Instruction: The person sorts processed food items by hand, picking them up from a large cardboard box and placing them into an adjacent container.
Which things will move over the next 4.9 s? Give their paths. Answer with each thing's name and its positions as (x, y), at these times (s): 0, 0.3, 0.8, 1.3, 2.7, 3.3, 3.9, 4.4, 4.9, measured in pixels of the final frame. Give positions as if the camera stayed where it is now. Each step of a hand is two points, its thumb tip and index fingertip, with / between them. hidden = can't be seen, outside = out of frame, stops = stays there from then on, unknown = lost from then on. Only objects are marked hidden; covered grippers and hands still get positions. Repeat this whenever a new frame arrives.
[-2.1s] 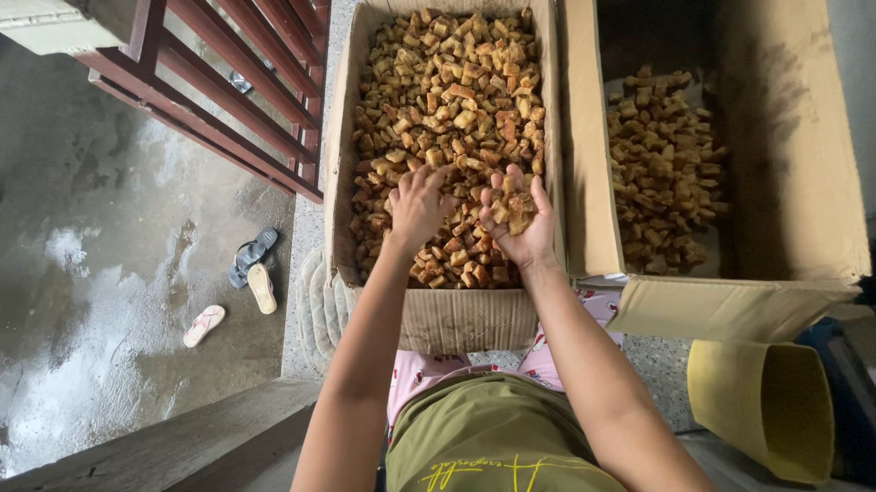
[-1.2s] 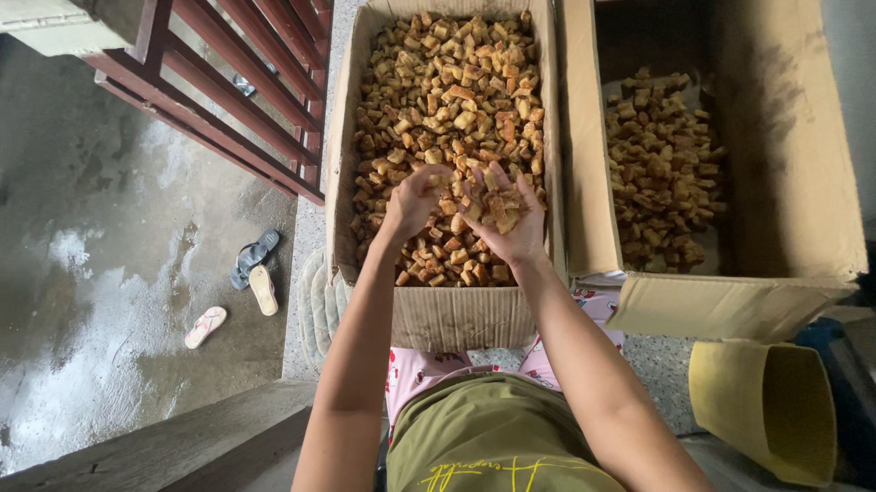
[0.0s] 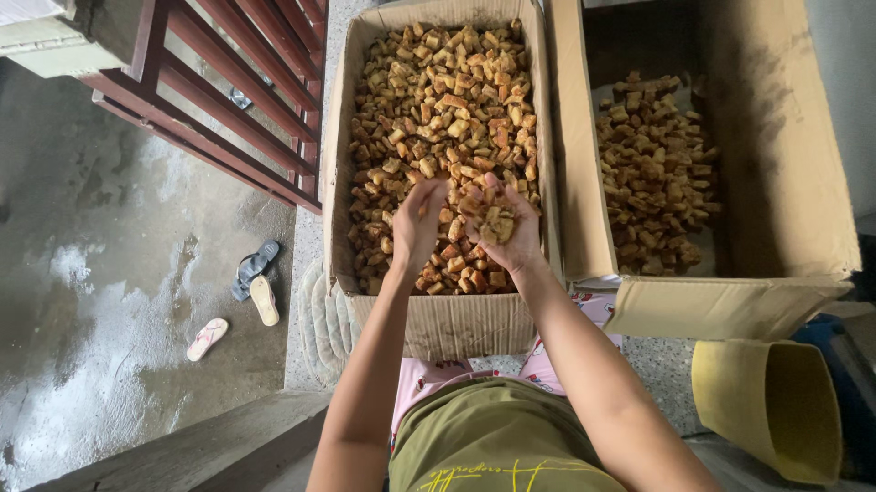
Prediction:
handful of toasted bread cubes: (495, 223) (545, 195) hidden hidden hidden hidden hidden hidden hidden
handful of toasted bread cubes: hidden hidden hidden hidden (519, 201) (504, 210) (512, 208) (504, 209) (496, 218)
left hand: (441, 193)/(446, 185) (452, 238)/(440, 221) (483, 272)/(463, 228) (484, 266)/(465, 227) (453, 236)/(468, 222) (462, 201)/(472, 179) (490, 268)/(486, 225) (444, 195)/(447, 180) (487, 188)/(491, 178)
right hand: (508, 186)/(487, 178) (565, 160)/(553, 155) (712, 104)/(745, 98) (475, 221)/(483, 178) (541, 183)/(504, 173) (539, 178)/(495, 172) (550, 178)/(507, 167) (545, 177)/(499, 169) (517, 186)/(489, 183)

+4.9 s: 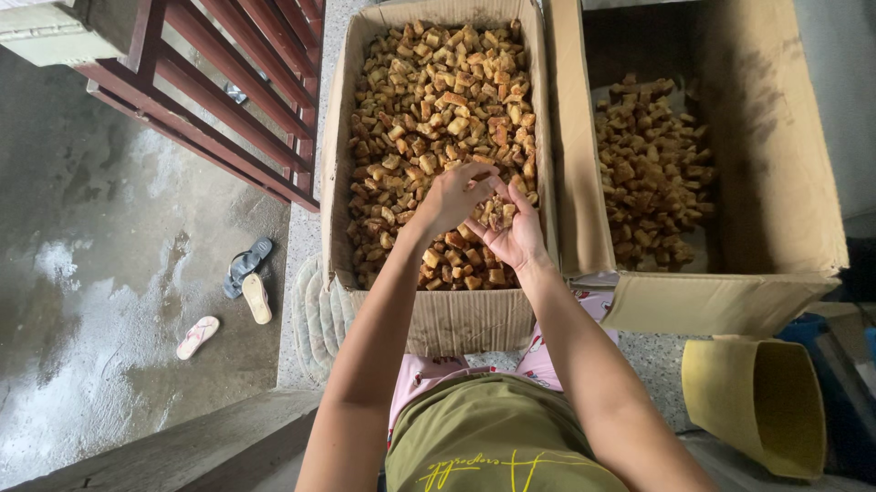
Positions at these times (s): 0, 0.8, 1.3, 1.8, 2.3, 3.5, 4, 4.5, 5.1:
left hand: (489, 185)/(493, 174) (437, 182)/(450, 158) (448, 190)/(451, 181) (468, 198)/(475, 188) (474, 204)/(483, 192) (458, 243)/(447, 232) (413, 189)/(429, 193) (426, 187)/(439, 173) (486, 175)/(483, 168)

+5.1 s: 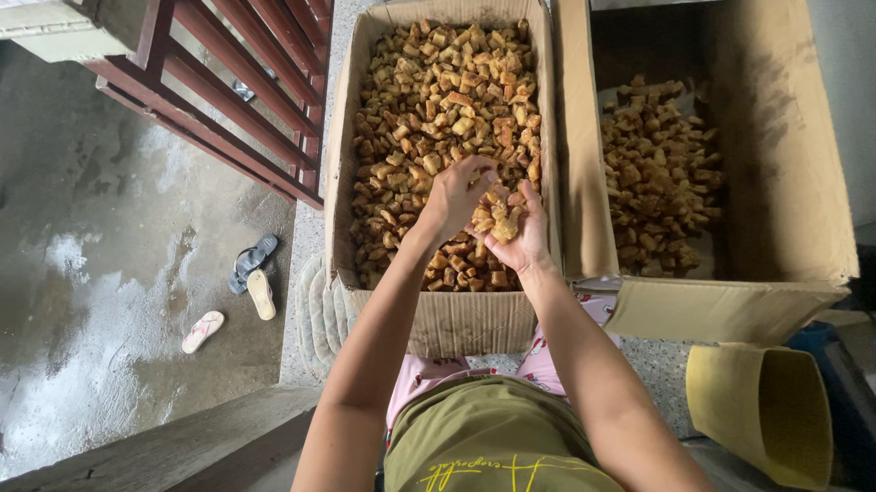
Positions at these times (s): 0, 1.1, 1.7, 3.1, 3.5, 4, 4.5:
left hand: (491, 173)/(488, 166) (469, 227)/(461, 195) (468, 244)/(459, 220) (503, 183)/(500, 161) (458, 220)/(454, 197) (451, 247)/(442, 235) (443, 200)/(439, 199)
right hand: (530, 182)/(485, 180) (543, 178)/(505, 174) (542, 177)/(505, 169) (539, 178)/(488, 176) (538, 178)/(501, 178) (545, 176)/(504, 172) (545, 176)/(500, 170)

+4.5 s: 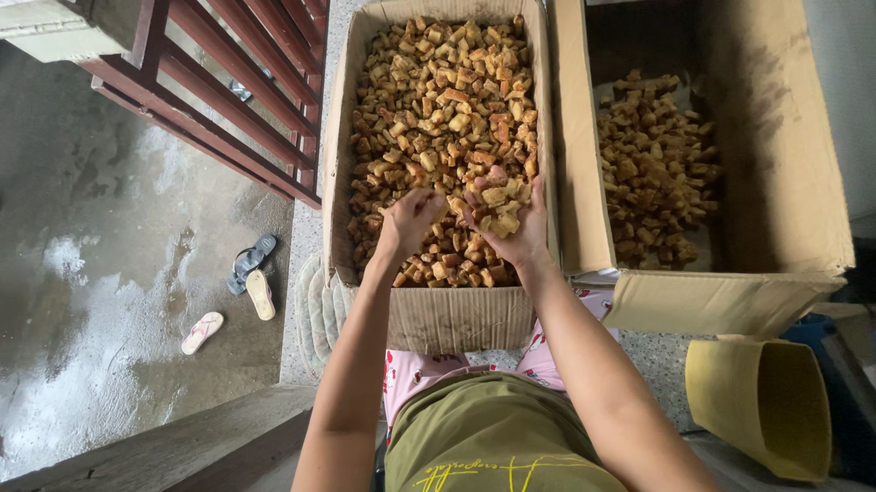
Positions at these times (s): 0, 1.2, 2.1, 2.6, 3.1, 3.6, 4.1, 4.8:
handful of toasted bread cubes: (502, 208) (497, 211) (503, 207) (504, 212) (500, 207) (502, 203) (582, 172) hidden
left hand: (440, 200)/(436, 199) (462, 183)/(486, 156) (428, 201)/(430, 182) (494, 193)/(506, 165) (463, 177)/(461, 145) (439, 224)/(435, 204) (470, 231)/(450, 200) (484, 239)/(461, 206)
right hand: (542, 175)/(497, 169) (524, 177)/(491, 176) (543, 177)/(501, 164) (532, 178)/(488, 176) (531, 178)/(491, 171) (537, 175)/(498, 175) (633, 133)/(588, 130) (732, 48)/(736, 61)

